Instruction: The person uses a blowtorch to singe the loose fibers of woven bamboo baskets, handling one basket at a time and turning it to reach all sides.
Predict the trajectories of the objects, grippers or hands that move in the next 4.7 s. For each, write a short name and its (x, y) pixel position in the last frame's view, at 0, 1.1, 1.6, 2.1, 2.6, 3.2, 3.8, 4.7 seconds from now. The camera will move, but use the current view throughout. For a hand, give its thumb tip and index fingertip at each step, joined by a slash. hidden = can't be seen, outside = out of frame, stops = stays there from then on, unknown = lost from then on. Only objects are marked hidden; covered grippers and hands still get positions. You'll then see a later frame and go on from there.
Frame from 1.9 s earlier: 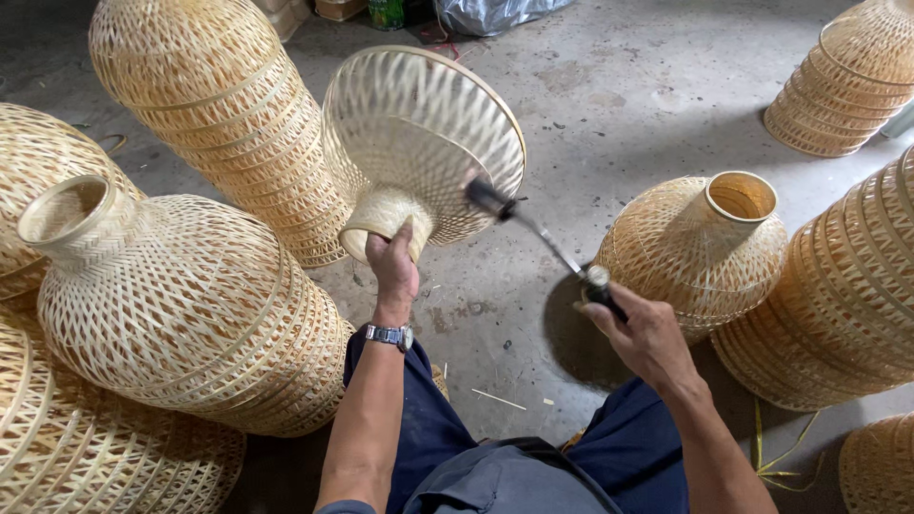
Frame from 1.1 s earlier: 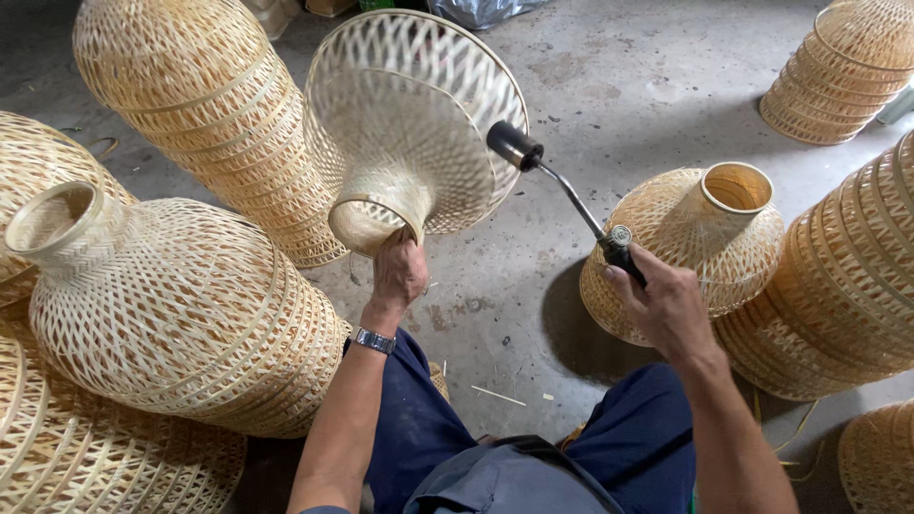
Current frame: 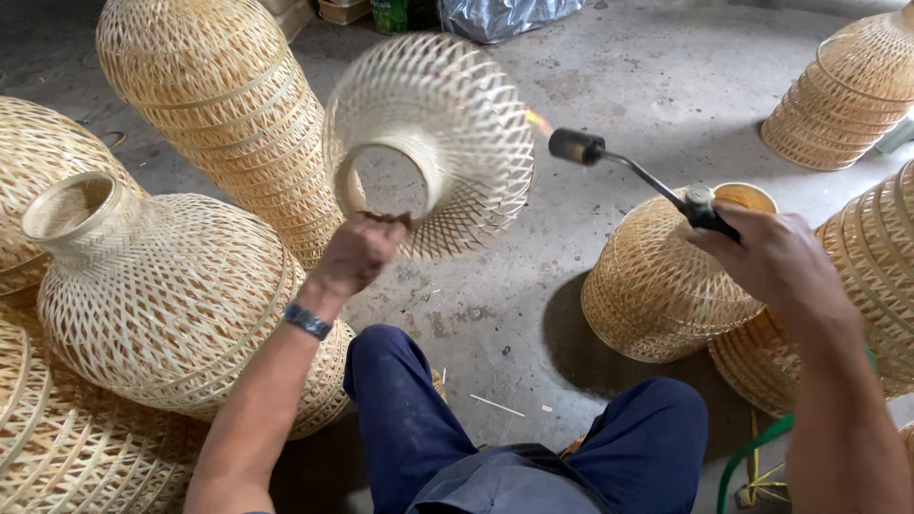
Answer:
gas blowtorch: (646, 177) (642, 207) (535, 192) (572, 156) (649, 127) (657, 134) (627, 154) (513, 156)
woven bamboo basket: (426, 147) (438, 203) (474, 218) (469, 220) (466, 239) (511, 264) (513, 264) (431, 205)
left hand: (407, 237)/(393, 225) (351, 255)/(365, 248) (398, 264)/(410, 260) (420, 274)/(431, 266) (430, 283)/(437, 268) (456, 300)/(457, 275) (391, 270)/(389, 242) (333, 232)/(311, 190)
right hand: (698, 243)/(708, 233) (684, 269)/(697, 255) (584, 241)/(589, 230) (603, 224)/(615, 216) (645, 210)/(665, 225) (653, 219)/(665, 234) (642, 232)/(658, 232) (548, 224)/(563, 197)

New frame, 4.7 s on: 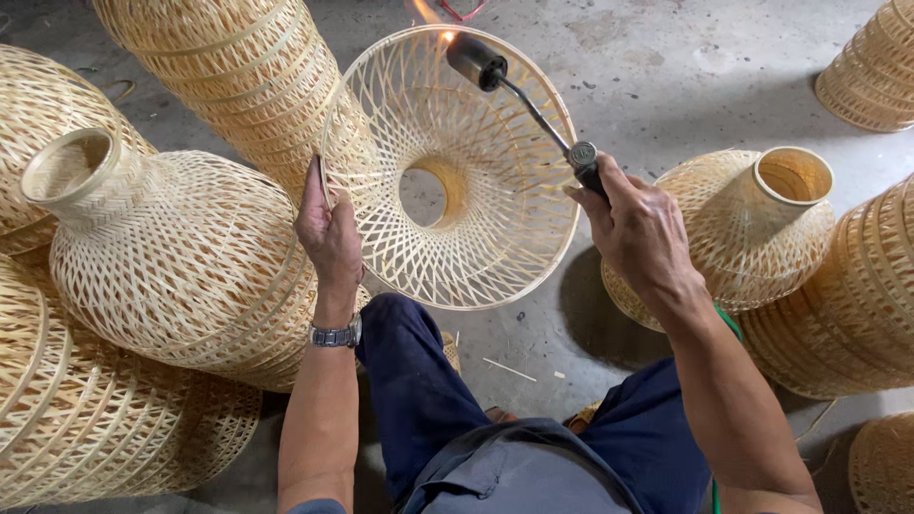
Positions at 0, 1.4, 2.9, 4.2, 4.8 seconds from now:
gas blowtorch: (540, 117) (539, 218) (480, 137) (498, 97) (505, 111)
woven bamboo basket: (447, 171) (308, 88) (442, 116) (409, 93) (422, 94)
left hand: (342, 199)/(318, 152) (220, 189)/(150, 160) (330, 206)/(284, 172) (279, 182)/(237, 142) (288, 180)/(256, 141)
right hand: (575, 196)/(595, 165) (595, 274)/(595, 249) (533, 192)/(546, 170) (535, 176)/(549, 172) (538, 186)/(552, 176)

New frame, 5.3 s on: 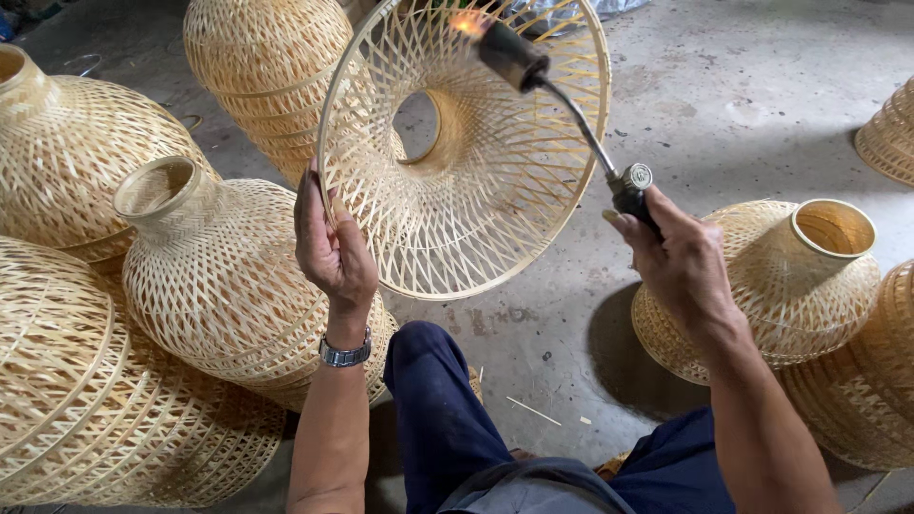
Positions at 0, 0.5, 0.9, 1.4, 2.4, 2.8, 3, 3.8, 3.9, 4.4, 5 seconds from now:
gas blowtorch: (580, 123) (611, 155) (582, 161) (571, 219) (534, 230) (541, 240) (575, 184) (476, 192) (475, 198) (537, 213) (534, 184)
woven bamboo basket: (457, 140) (446, 141) (436, 144) (428, 137) (445, 128) (430, 113) (430, 99) (447, 100) (448, 98) (439, 92) (481, 113)
left hand: (338, 207)/(310, 172) (328, 210)/(300, 174) (323, 213)/(294, 180) (314, 209)/(283, 176) (316, 200)/(288, 165) (301, 197)/(271, 163) (300, 197)/(267, 167) (321, 187)/(294, 152) (319, 184)/(290, 150) (297, 182)/(265, 149) (333, 195)/(309, 160)
right hand: (613, 224)/(621, 212) (632, 240)/(643, 225) (610, 243)/(625, 226) (605, 269)/(614, 264) (589, 274)/(585, 263) (600, 288)/(595, 275) (606, 265)/(606, 252) (539, 260)/(539, 232) (543, 270)/(540, 243) (577, 272)/(580, 251) (571, 233)/(586, 231)

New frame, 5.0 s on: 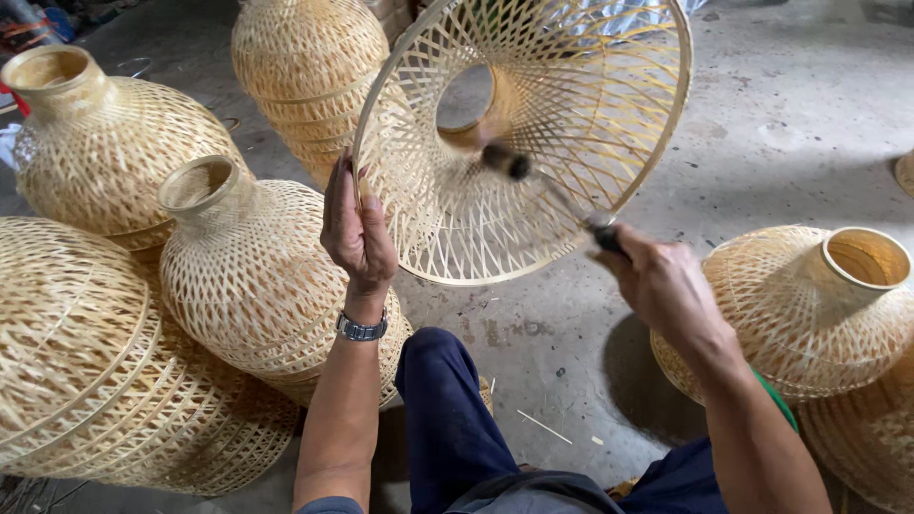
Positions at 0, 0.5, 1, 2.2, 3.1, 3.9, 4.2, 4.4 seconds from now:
gas blowtorch: (561, 197) (554, 189) (534, 199) (718, 194) (709, 219) (718, 236) (721, 242) (723, 246)
woven bamboo basket: (514, 126) (523, 149) (586, 278) (559, 236) (261, 195) (252, 218) stops
left hand: (367, 197)/(348, 162) (396, 209)/(379, 174) (530, 285)/(523, 248) (462, 246)/(460, 247) (226, 115)/(222, 97) (186, 157)/(192, 136) (205, 162)/(221, 137) (214, 157)/(221, 139)
right hand: (596, 248)/(610, 247) (600, 262)/(607, 244) (571, 274)/(564, 270) (720, 268)/(715, 271) (728, 303)/(733, 309) unknown

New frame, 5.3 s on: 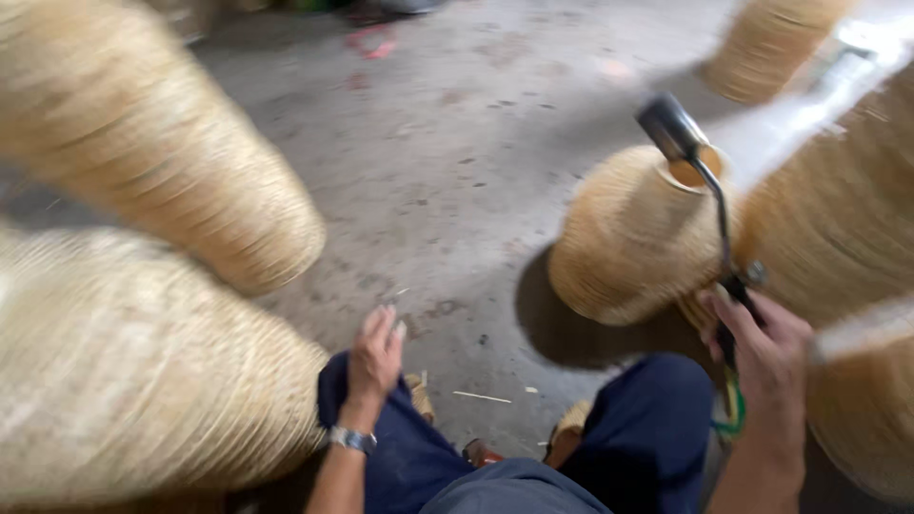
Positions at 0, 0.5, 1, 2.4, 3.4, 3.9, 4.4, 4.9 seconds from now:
gas blowtorch: (721, 214) (775, 235) (784, 223) (763, 186) (730, 98) (824, 132) (858, 190) (691, 202)
woven bamboo basket: (650, 221) (650, 221) (650, 221) (650, 221) (650, 221) (612, 224) (616, 212) (539, 77)
left hand: (399, 329)/(392, 309) (503, 393)/(505, 374) (457, 319)/(450, 306) (467, 319)/(463, 301) (634, 235)/(644, 206) (648, 188)/(649, 187) (644, 154)/(646, 154) (527, 95)/(522, 89)
right hand: (721, 295)/(708, 296) (776, 298)/(780, 323) (796, 273)/(824, 304) (798, 218)/(835, 234) (756, 146)/(793, 165) (862, 201)/(878, 216) (889, 257)/(908, 257) (730, 283)/(729, 267)

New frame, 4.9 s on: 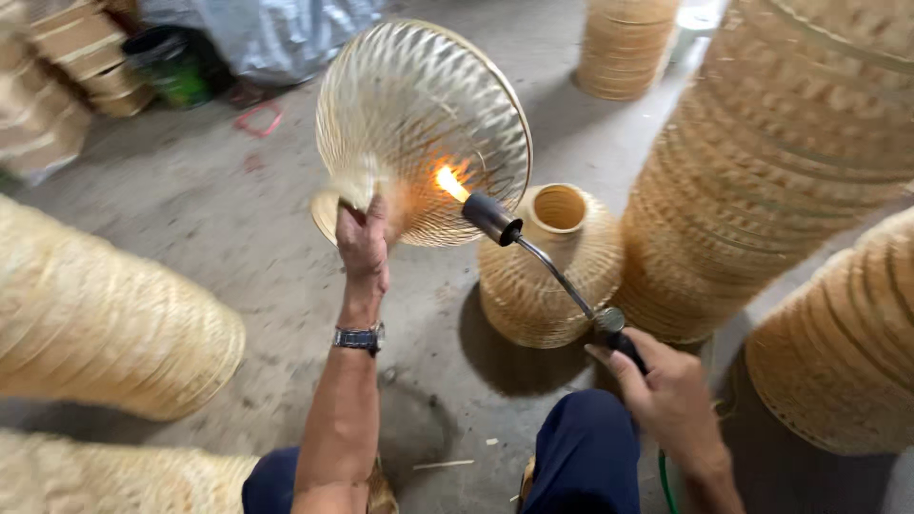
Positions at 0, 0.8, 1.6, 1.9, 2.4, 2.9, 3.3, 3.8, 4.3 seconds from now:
gas blowtorch: (557, 276) (459, 390) (449, 383) (432, 394) (459, 363) (474, 353) (455, 363) (472, 344) (450, 366)
woven bamboo basket: (420, 140) (306, 278) (277, 270) (286, 267) (288, 272) (294, 269) (289, 274) (277, 281) (284, 285)
left hand: (377, 195)/(375, 187) (249, 353)/(260, 331) (198, 367)/(214, 339) (229, 359)/(235, 339) (213, 367)/(222, 343) (220, 368)/(231, 343) (221, 370)/(227, 343) (225, 380)/(226, 348) (220, 380)/(223, 351)
right hand: (610, 355)/(607, 336) (508, 455)/(518, 436) (498, 443)/(509, 431) (483, 450)/(496, 434) (507, 426)/(518, 421) (508, 423)/(521, 420) (507, 434)/(518, 431) (510, 419)/(525, 416) (506, 430)/(513, 421)

